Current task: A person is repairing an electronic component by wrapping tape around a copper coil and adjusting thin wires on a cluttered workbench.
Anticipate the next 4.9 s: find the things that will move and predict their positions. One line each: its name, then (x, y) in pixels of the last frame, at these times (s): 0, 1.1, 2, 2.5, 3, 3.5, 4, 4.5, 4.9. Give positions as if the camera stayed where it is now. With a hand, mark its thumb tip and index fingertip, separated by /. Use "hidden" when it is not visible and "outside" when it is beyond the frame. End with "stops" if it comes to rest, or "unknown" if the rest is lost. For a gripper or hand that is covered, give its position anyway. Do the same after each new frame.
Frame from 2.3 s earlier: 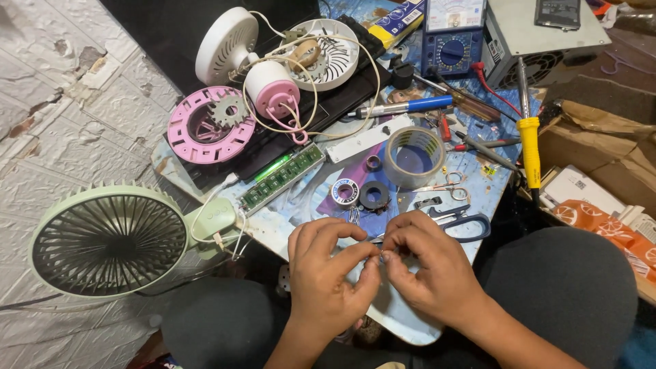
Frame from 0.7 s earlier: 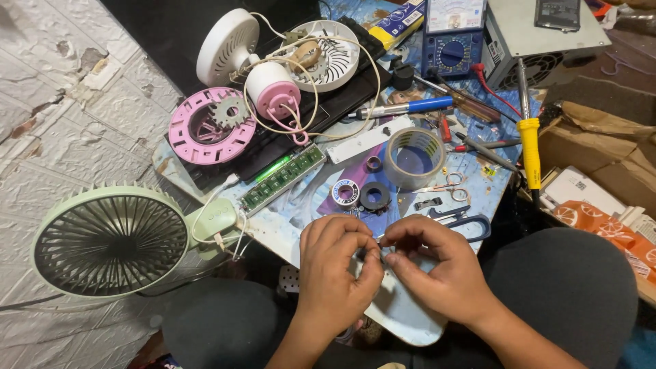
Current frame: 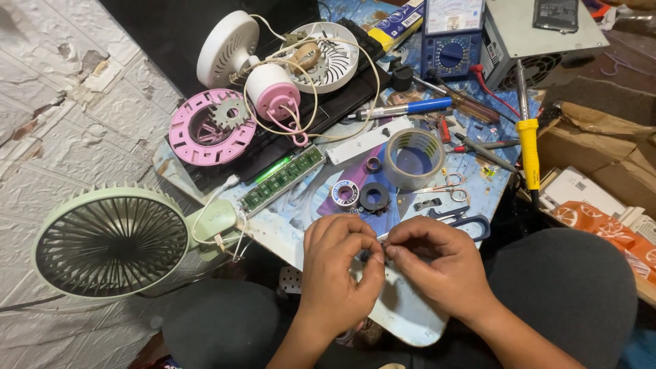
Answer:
left hand: (376, 257)/(376, 257) (373, 249)/(375, 249) (376, 245)/(378, 241) (375, 248)/(375, 249) (373, 242)/(375, 247) (370, 242)/(376, 238) (377, 249)/(380, 249) (374, 250)/(380, 250) (379, 253)/(380, 253)
right hand: (390, 250)/(390, 244) (389, 254)/(393, 225) (389, 246)/(388, 249) (390, 251)/(390, 258) (392, 251)/(389, 252) (391, 243)/(395, 253) (391, 248)/(394, 258) stops

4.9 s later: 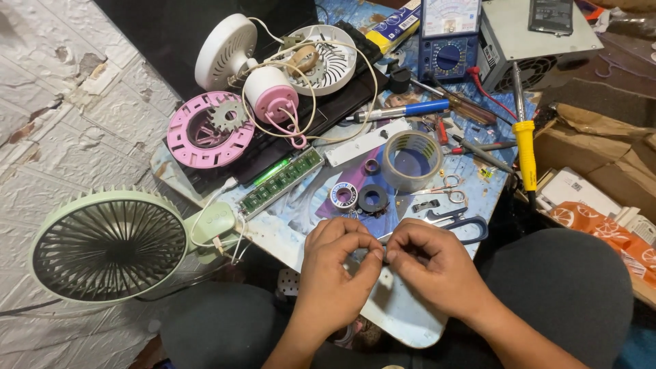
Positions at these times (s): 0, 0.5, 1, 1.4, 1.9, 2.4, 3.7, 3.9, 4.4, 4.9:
small steel scissors: (442, 190) (442, 190) (442, 190) (442, 190) (438, 191) (454, 191) (400, 261) (396, 271) (391, 268) (388, 263)
tiny metal component with thin wires: (384, 250) (384, 249) (385, 251) (379, 251) (382, 246) (378, 237) stops
left hand: (377, 254)/(378, 255) (376, 253)/(379, 252) (380, 256)/(380, 258) (371, 252)/(373, 255) (373, 246)/(379, 253) (371, 234)/(376, 240) (367, 228)/(374, 235) (367, 227)/(373, 233) (371, 228)/(376, 234) (372, 230)/(375, 235)
right hand: (390, 252)/(393, 261) (387, 249)/(393, 259) (389, 252)/(393, 261) (434, 214)/(427, 215) (453, 193)/(441, 180) (470, 201)/(463, 197) (407, 279)/(388, 263) (404, 289)/(392, 266) (395, 283)/(383, 262) (392, 275)/(381, 260)

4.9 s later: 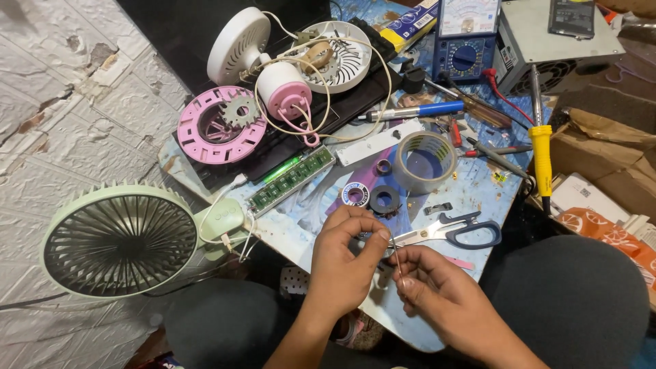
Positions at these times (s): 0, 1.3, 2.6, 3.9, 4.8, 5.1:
small steel scissors: (399, 265) (402, 266) (469, 192) (469, 187) stops
left hand: (384, 231)/(387, 237) (384, 234)/(388, 242) (387, 238)/(391, 243) (393, 235)/(399, 230) (389, 216)/(392, 181) (383, 202)/(391, 168)
right hand: (402, 278)/(391, 262) (404, 281)/(391, 268) (480, 207)/(482, 206) (410, 231)/(402, 223) (443, 228)/(430, 224) (452, 220)/(438, 219)

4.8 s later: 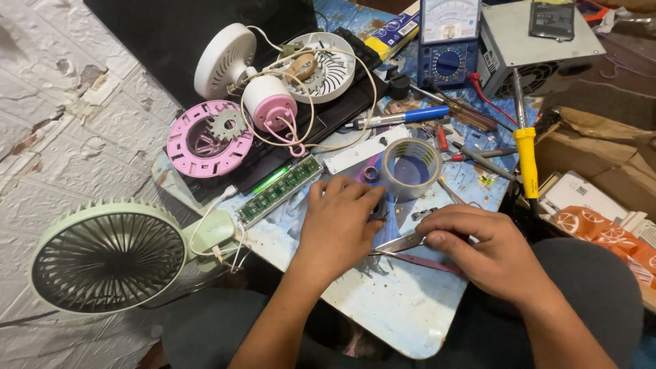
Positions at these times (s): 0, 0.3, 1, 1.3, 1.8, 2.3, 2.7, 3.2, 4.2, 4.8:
black spool of copper wire: (378, 207) (375, 196) (376, 198) (376, 206) (379, 214) (371, 173) (377, 167) (366, 193) (321, 176) (287, 173)
left hand: (380, 223)/(381, 188) (372, 210)/(378, 176) (370, 212)/(380, 173) (364, 218)/(381, 186) (376, 233)/(384, 193) (355, 189)/(372, 151) (359, 178)/(376, 154) (369, 212)/(368, 170) (304, 184)/(320, 175) (311, 191)/(254, 158)
right hand: (431, 235)/(418, 231) (438, 226)/(426, 226) (409, 226)/(401, 203) (404, 210)/(400, 219) (433, 191)/(420, 196) (441, 197)/(420, 174) (440, 187)/(420, 169) (449, 181)/(436, 174) (431, 245)/(420, 242) (418, 253)/(409, 252)

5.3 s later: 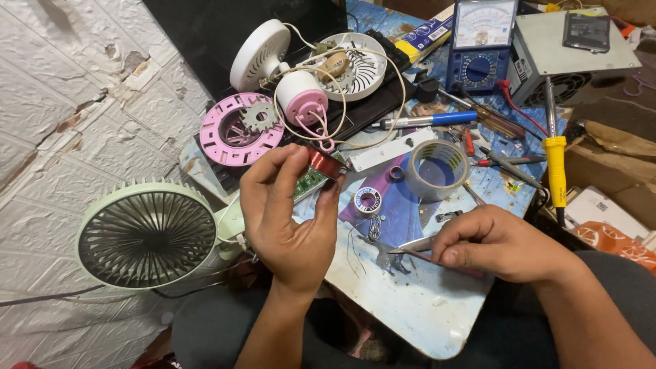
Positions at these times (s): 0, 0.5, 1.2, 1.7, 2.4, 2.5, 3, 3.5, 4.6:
black spool of copper wire: (326, 164) (322, 159) (331, 157) (330, 165) (329, 170) (331, 174) (346, 179) (353, 188) (361, 177)
left hand: (323, 177)/(300, 154) (337, 173)/(284, 132) (323, 173)/(307, 146) (336, 169)/(310, 142) (349, 180)/(313, 147) (353, 185)/(317, 150) (361, 192)/(338, 154) (365, 197)/(351, 177) (347, 191)/(343, 153)
right hand: (443, 259)/(433, 263) (465, 258)/(458, 265) (503, 278)/(494, 286) (500, 266)/(485, 275) (501, 253)/(490, 262) (505, 248)/(492, 255) (507, 239)/(495, 244) (509, 207)/(498, 211) (465, 190)/(456, 191)

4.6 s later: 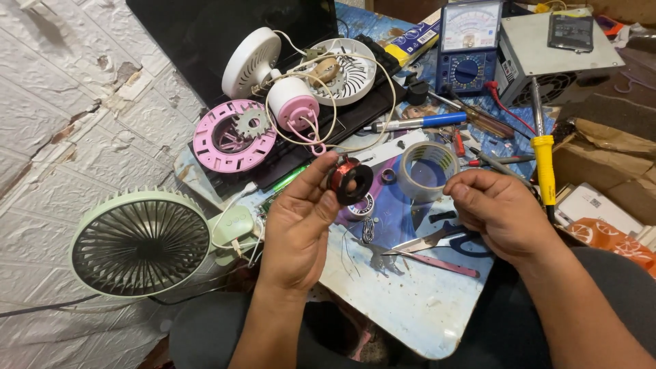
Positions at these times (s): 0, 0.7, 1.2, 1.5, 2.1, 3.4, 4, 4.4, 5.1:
black spool of copper wire: (351, 180) (346, 181) (343, 183) (338, 181) (359, 187) (405, 262) (399, 248) (400, 248) (407, 253)
left hand: (336, 195)/(332, 157) (352, 208)/(335, 155) (348, 211)/(332, 159) (353, 207)/(325, 160) (373, 208)/(351, 165) (405, 275)/(423, 243) (398, 270)/(409, 212) (403, 272)/(409, 211) (411, 274)/(417, 216)
right hand: (455, 190)/(446, 191) (436, 238)/(418, 227) (431, 244)/(416, 244) (417, 247)/(405, 248) (413, 261)/(398, 257) (440, 220)/(430, 221) (453, 207)/(445, 215) (453, 208)/(446, 217) (453, 215)/(444, 221)

